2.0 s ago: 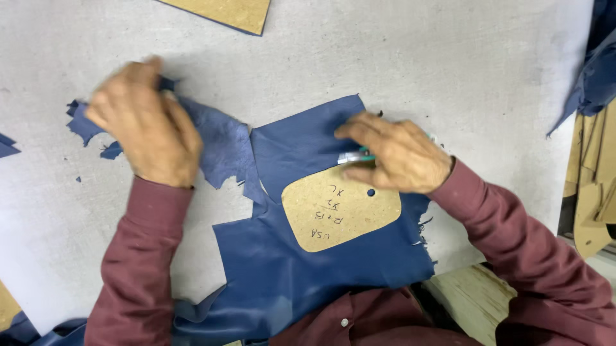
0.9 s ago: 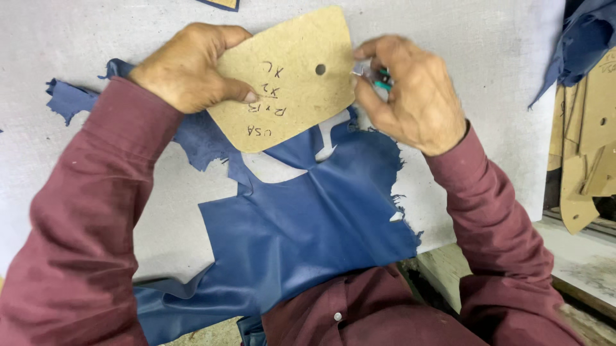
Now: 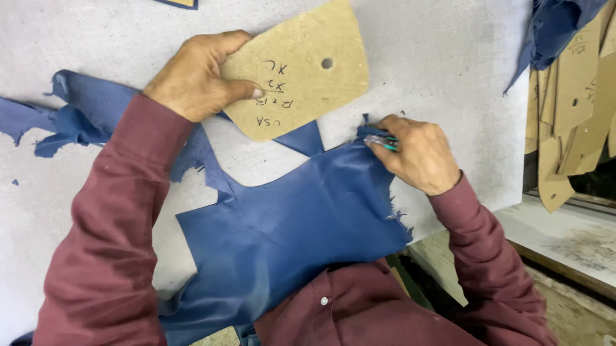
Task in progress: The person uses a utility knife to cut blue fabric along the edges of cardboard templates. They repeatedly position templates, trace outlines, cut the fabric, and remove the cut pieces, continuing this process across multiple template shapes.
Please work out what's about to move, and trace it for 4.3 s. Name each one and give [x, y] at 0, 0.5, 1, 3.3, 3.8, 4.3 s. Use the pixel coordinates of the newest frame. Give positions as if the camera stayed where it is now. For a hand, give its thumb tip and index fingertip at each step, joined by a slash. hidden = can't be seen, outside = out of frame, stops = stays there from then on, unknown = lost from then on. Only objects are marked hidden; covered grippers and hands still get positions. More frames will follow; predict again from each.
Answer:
teal utility knife: [383, 142] [379, 137] [367, 148] [426, 61] [430, 189] [454, 192]
rounded cardboard template marked USA XL: [294, 72] [284, 70] [287, 74] hidden outside hidden
large blue fabric sheet: [289, 221] [292, 226] [293, 230] [308, 226] [309, 227] [285, 227]
ragged blue fabric scrap: [82, 111] [82, 111] [82, 111] [113, 50] [89, 45] [89, 45]
left hand: [266, 91]/[274, 58] [259, 87]/[265, 52] [258, 93]/[269, 49] [117, 56]/[57, 14] [172, 239]/[120, 218] [432, 164]/[403, 87]
right hand: [371, 142]/[377, 128] [347, 161]/[332, 149] [342, 163]/[324, 155] [403, 49]/[421, 45] [409, 179]/[434, 169] [442, 175]/[452, 173]

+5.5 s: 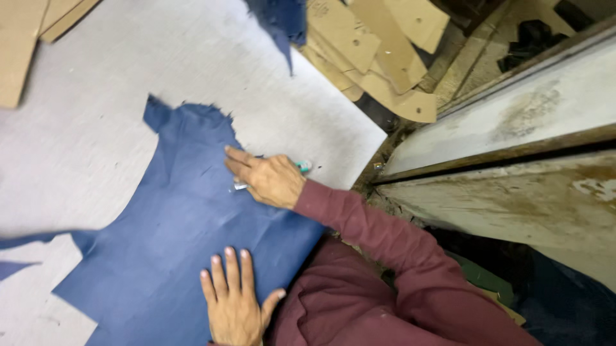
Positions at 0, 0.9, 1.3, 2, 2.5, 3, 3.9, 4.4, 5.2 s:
teal utility knife: [279, 176] [421, 41] [380, 98] [377, 101] [404, 105] [396, 83] [409, 51] [396, 92] [372, 168]
wide rectangular cardboard template: hidden outside outside outside outside outside outside [346, 84] [295, 230]
cardboard template marked F/S XL USA: [342, 34] [342, 34] [342, 34] [337, 19] [350, 33] [321, 54] [330, 73] [326, 70] [326, 70]
curved cardboard template: [390, 94] [390, 94] [390, 94] [297, 48] [339, 105] [356, 123] [361, 123] [390, 130] [390, 130]
brown rectangular cardboard template: [390, 43] [390, 43] [390, 43] [390, 43] [390, 43] [369, 42] [331, 95] hidden hidden
crumpled blue fabric pile: [279, 21] [279, 21] outside outside outside outside outside outside hidden
left hand: [279, 290]/[240, 257] [345, 111]/[326, 50] [273, 69]/outside [334, 74]/[306, 77] [313, 106]/[311, 99] [311, 102]/[300, 101] [324, 119]/[297, 105] [294, 193]/[246, 186] [192, 294]/[168, 280]
right hand: [240, 177]/[225, 158] [402, 35]/[426, 3] [342, 110]/[361, 55] [370, 91]/[370, 74] [386, 87]/[377, 93] [378, 83]/[401, 53] [389, 67]/[420, 31] unknown

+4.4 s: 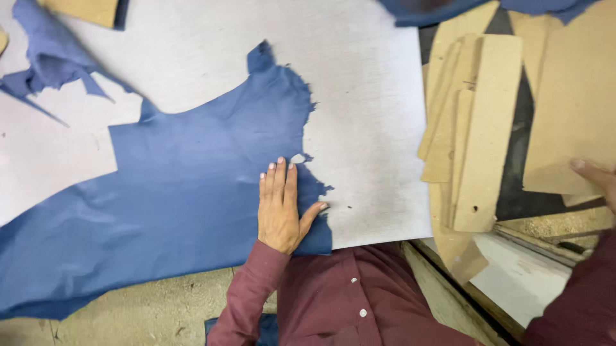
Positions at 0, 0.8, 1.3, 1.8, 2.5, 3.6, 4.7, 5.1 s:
teal utility knife: [504, 200] [405, 244] [314, 107] [326, 170] [367, 188] [199, 186] [248, 142] [184, 121]
wide rectangular cardboard template: [455, 156] [300, 228] [200, 143] [199, 138] [202, 139] [190, 139] stops
left hand: [323, 201]/[292, 164] [193, 203]/[185, 181] [170, 191]/[150, 159] [148, 186]/[144, 171] [141, 186]/[138, 173] [175, 163]/[231, 132] [226, 203]/[209, 152] [255, 225]/[237, 177]

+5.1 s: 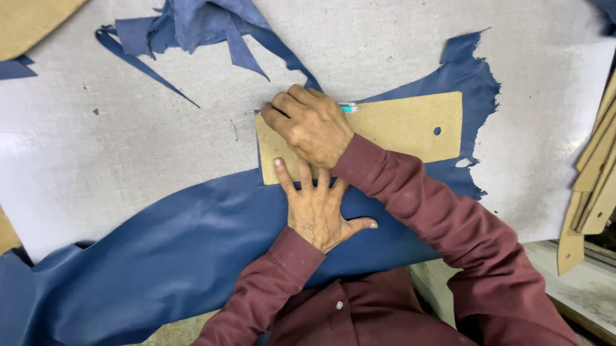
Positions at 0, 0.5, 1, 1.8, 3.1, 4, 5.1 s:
teal utility knife: [322, 109] [504, 111] [520, 109] [459, 163] hidden [362, 207] [458, 126]
wide rectangular cardboard template: [371, 133] [371, 133] [371, 133] [371, 133] [371, 133] [370, 136] [187, 90]
left hand: [376, 226]/[342, 171] [361, 239]/[339, 164] [354, 230]/[339, 154] [348, 231]/[344, 153] [323, 112]/[379, 107] [300, 160]/[297, 94] [1, 158]/[23, 117]
right hand: [273, 120]/[259, 101] [443, 110]/[439, 96] [472, 100]/[473, 91] [456, 165]/[463, 148] [267, 161]/[268, 142] [344, 196]/[361, 179] [415, 110]/[443, 79]

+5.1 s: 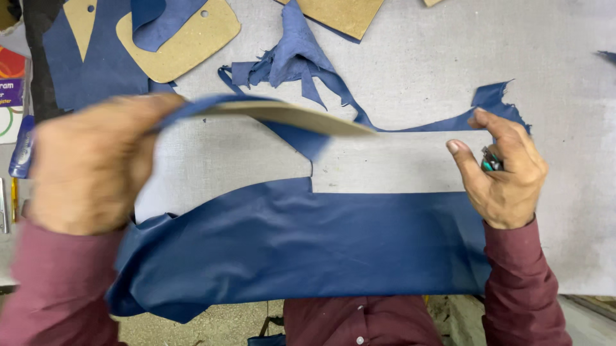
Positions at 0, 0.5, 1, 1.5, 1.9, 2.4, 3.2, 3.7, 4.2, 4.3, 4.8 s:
teal utility knife: [490, 161] [517, 211] [477, 123] [457, 130] [489, 209] [390, 141] [399, 236] [464, 162] [468, 200] [473, 199] [454, 193]
wide rectangular cardboard template: [274, 113] [251, 46] stops
rectangular blue fabric cutout: [289, 127] [199, 101] [195, 87] [189, 71] stops
ragged blue fabric scrap: [294, 56] [294, 56] [294, 56] [298, 35] [344, 116] [349, 110] [367, 140] [383, 134] [370, 145] [372, 145] [380, 136]
left hand: [167, 138]/[187, 115] [220, 181]/[201, 159] unknown
right hand: [450, 147]/[475, 122] [497, 197]/[527, 186] [464, 122]/[480, 95] [456, 144]/[462, 129] [494, 174]/[505, 164] [387, 132]/[399, 123] [385, 232]/[390, 229] [452, 155]/[459, 152] [460, 185]/[471, 177] [466, 183]/[480, 168] [403, 175]/[427, 140]

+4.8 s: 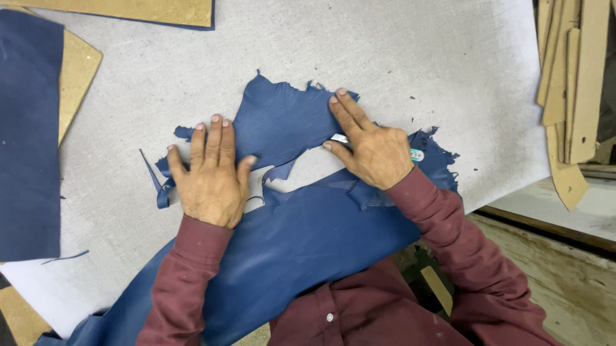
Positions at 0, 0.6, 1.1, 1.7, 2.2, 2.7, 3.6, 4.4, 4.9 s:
teal utility knife: [377, 147] [373, 147] [456, 150] [608, 123] [598, 119] [551, 125] [304, 146] [398, 114] [276, 119]
brown rectangular cardboard template: hidden hidden hidden [557, 74] [577, 82] [589, 77] hidden hidden hidden
long pale cardboard template: [586, 82] [586, 82] [586, 82] [600, 56] [588, 44] [514, 59] [517, 76] stops
left hand: [257, 162]/[224, 125] [227, 153]/[207, 124] [334, 169]/[300, 100] [329, 167]/[294, 101] [334, 168]/[298, 101] [293, 177]/[244, 124] [229, 168]/[221, 161] [224, 174]/[209, 153] [227, 173]/[216, 149]
right hand: [325, 148]/[332, 104] [320, 147]/[337, 97] [447, 130]/[460, 112] [588, 108]/[610, 97] [574, 106]/[598, 88] [521, 122]/[562, 89] [268, 169]/[253, 163] [372, 130]/[371, 123] [236, 135]/[221, 125]

